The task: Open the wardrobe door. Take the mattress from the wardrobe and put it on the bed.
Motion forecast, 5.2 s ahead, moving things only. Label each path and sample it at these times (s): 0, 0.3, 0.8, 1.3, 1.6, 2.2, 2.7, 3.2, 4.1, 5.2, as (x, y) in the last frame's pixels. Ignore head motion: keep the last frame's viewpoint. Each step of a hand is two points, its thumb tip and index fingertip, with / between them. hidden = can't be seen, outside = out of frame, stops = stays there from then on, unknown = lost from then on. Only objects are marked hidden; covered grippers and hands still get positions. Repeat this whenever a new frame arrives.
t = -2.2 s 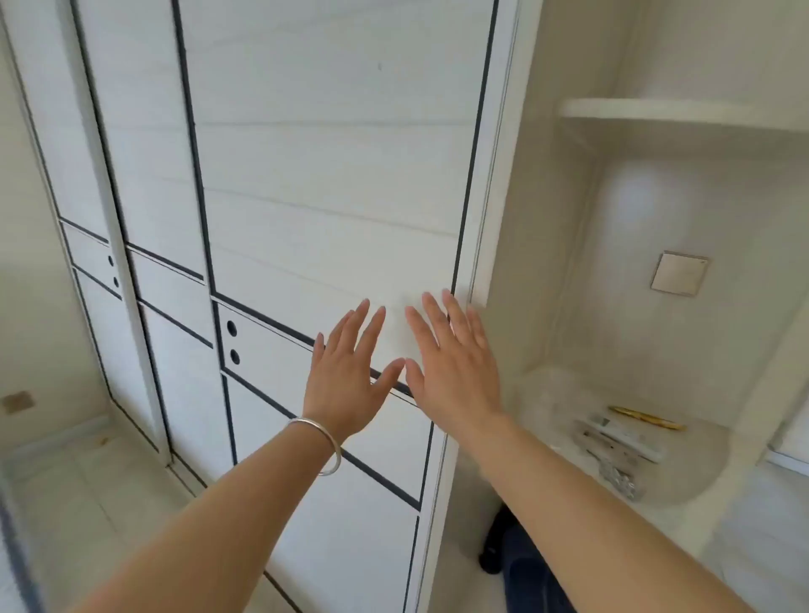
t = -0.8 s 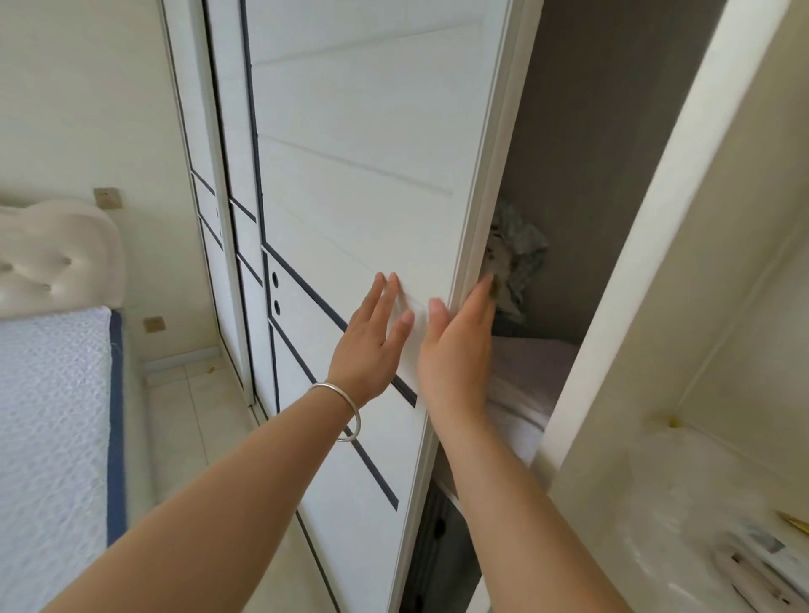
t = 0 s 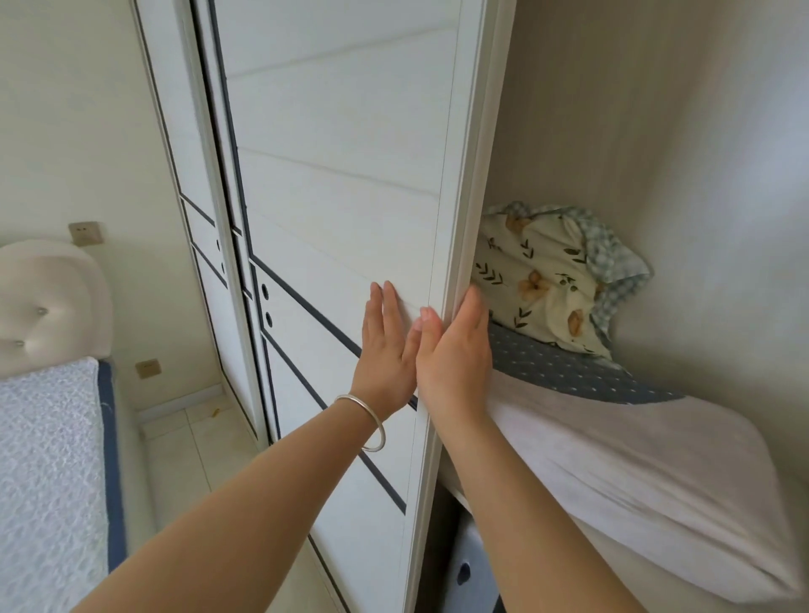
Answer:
white sliding wardrobe door with black trim: (344, 259) (316, 241) (295, 220) (277, 214) (273, 212) (265, 180) stops
pink mattress pad with grey quilted patch: (607, 449) (607, 449) (607, 449) (607, 449) (607, 449) (607, 449) (607, 449) (508, 431) (472, 433) (538, 290)
left hand: (418, 319)/(385, 280) (376, 288)/(350, 261) (333, 258)/(319, 241) (314, 247)/(302, 233) (311, 246)/(299, 232) (417, 336)/(422, 302) (470, 345)/(458, 334) (447, 343)/(390, 346) (419, 309)/(384, 326) (466, 218)/(444, 184)
right hand: (429, 303)/(467, 279) (380, 278)/(409, 270) (339, 254)/(369, 247) (317, 246)/(353, 222) (314, 243)/(348, 217) (433, 308)/(446, 297) (515, 348)/(534, 344) (512, 329)/(525, 341) (524, 327)/(528, 351) (700, 228)/(652, 256)

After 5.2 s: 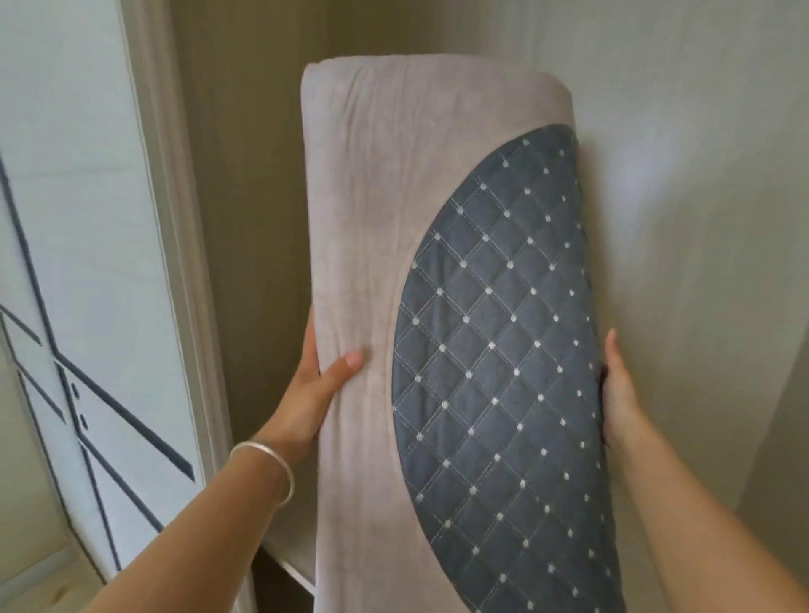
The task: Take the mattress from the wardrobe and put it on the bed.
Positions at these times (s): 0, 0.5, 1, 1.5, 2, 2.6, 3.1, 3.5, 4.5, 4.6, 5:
pink mattress pad with grey quilted patch: (455, 373) (433, 315) (413, 355) hidden hidden outside outside outside outside outside outside
left hand: (373, 353)/(340, 299) (296, 312)/(295, 292) (182, 326)/(215, 297) outside unknown
right hand: (606, 325)/(559, 341) (582, 244)/(545, 261) (609, 246)/(562, 266) (448, 284)/(416, 294) (38, 371)/(76, 385) outside outside outside outside outside outside

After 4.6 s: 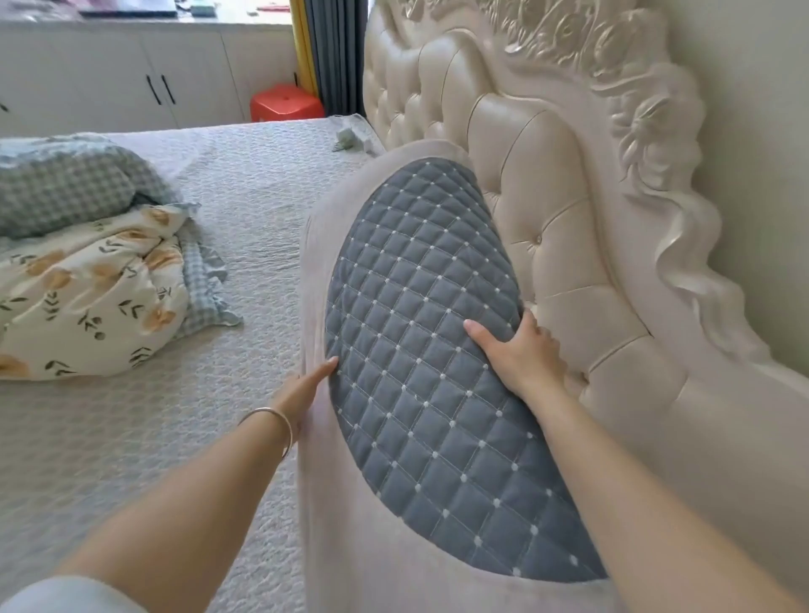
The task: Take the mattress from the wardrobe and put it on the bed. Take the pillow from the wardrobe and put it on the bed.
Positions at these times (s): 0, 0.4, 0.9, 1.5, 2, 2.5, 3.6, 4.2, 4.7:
pink mattress pad with grey quilted patch: (423, 373) (412, 353) (412, 331) (416, 328) (405, 312) stops
left hand: (341, 350)/(314, 369) (341, 346)/(320, 365) (378, 309)/(337, 323) (413, 325)/(371, 303) (420, 320)/(392, 306) (419, 320)/(421, 295) outside unknown
right hand: (469, 318)/(526, 310) (448, 309)/(476, 293) (440, 300)/(456, 288) (464, 312)/(466, 306) (453, 308)/(451, 299) (452, 306)/(474, 292) outside unknown

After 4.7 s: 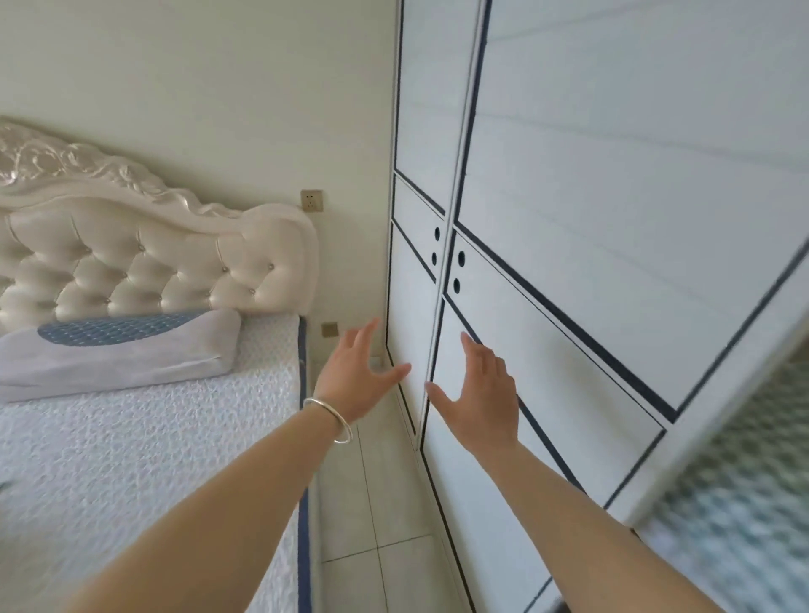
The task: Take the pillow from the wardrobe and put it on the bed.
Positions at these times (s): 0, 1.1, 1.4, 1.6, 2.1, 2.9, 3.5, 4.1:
floral pillow with green gingham back and frill: (746, 506) (746, 506) (746, 506) (786, 542) outside outside outside outside
left hand: (409, 362)/(377, 313) outside (776, 525)/(780, 496) (746, 504)/(746, 476) (759, 469)/(751, 440) outside outside outside
right hand: (428, 380)/(466, 333) outside (765, 569)/(801, 520) (737, 544)/(785, 484) outside outside unknown

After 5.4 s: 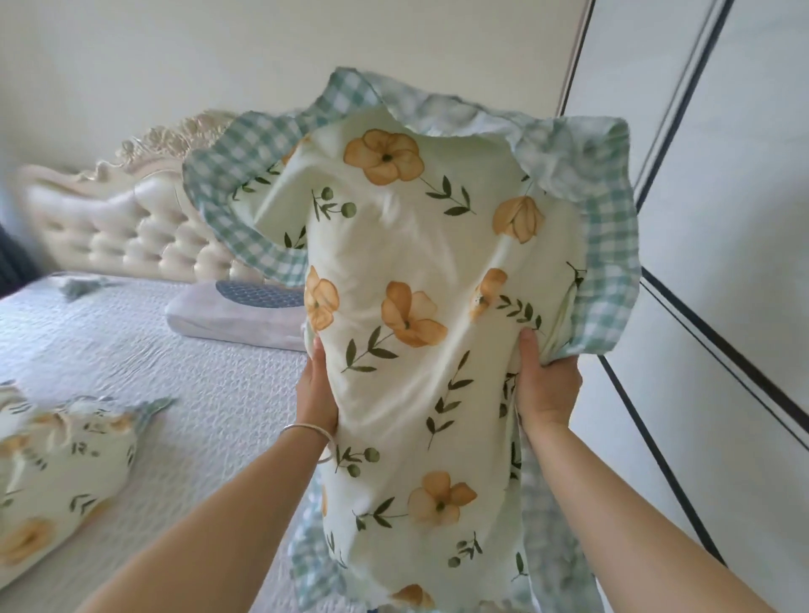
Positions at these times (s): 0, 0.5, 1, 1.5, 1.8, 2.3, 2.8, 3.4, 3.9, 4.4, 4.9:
floral pillow with green gingham back and frill: (423, 354) (393, 261) (358, 236) (323, 242) (315, 251) (279, 279) (278, 291) (284, 290) (288, 286) (274, 289) (274, 289)
left hand: (317, 331)/(342, 339) (323, 246)/(334, 265) (300, 215)/(301, 234) (300, 228)/(285, 241) (283, 241)/(275, 262) (267, 259)/(245, 280) (266, 293)/(261, 313) (273, 308)/(276, 319) (292, 282)/(273, 289) (297, 262)/(278, 260) (335, 238)/(317, 234)
right hand: (527, 326)/(542, 325) (444, 234)/(448, 235) (383, 207)/(388, 211) (336, 215)/(332, 219) (330, 221)/(330, 232) (298, 257)/(295, 258) (302, 271)/(300, 260) (325, 265)/(321, 269) (325, 267)/(317, 269) (329, 249)/(323, 248) (353, 237)/(353, 228)

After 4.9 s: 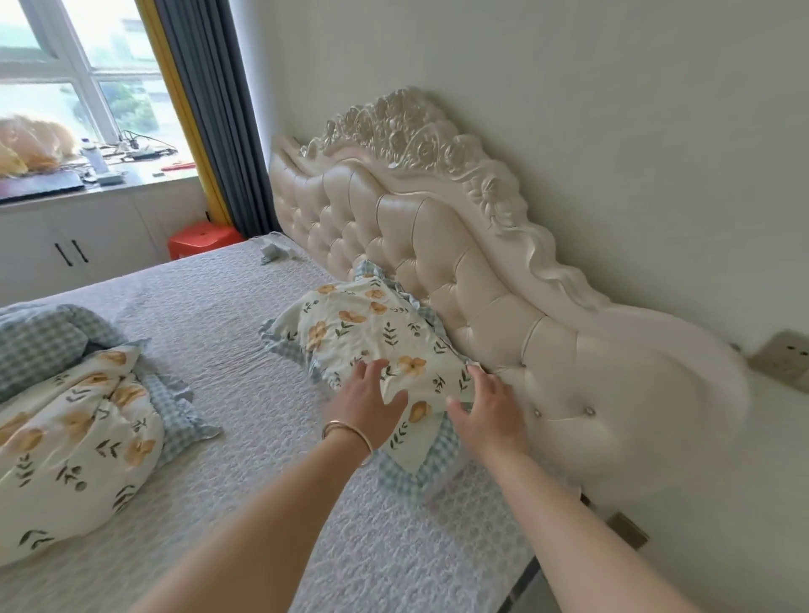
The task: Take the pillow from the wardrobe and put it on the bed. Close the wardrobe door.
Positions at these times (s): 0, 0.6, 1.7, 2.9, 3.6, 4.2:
left hand: (406, 385)/(387, 355) outside unknown
right hand: (451, 393)/(472, 363) outside unknown

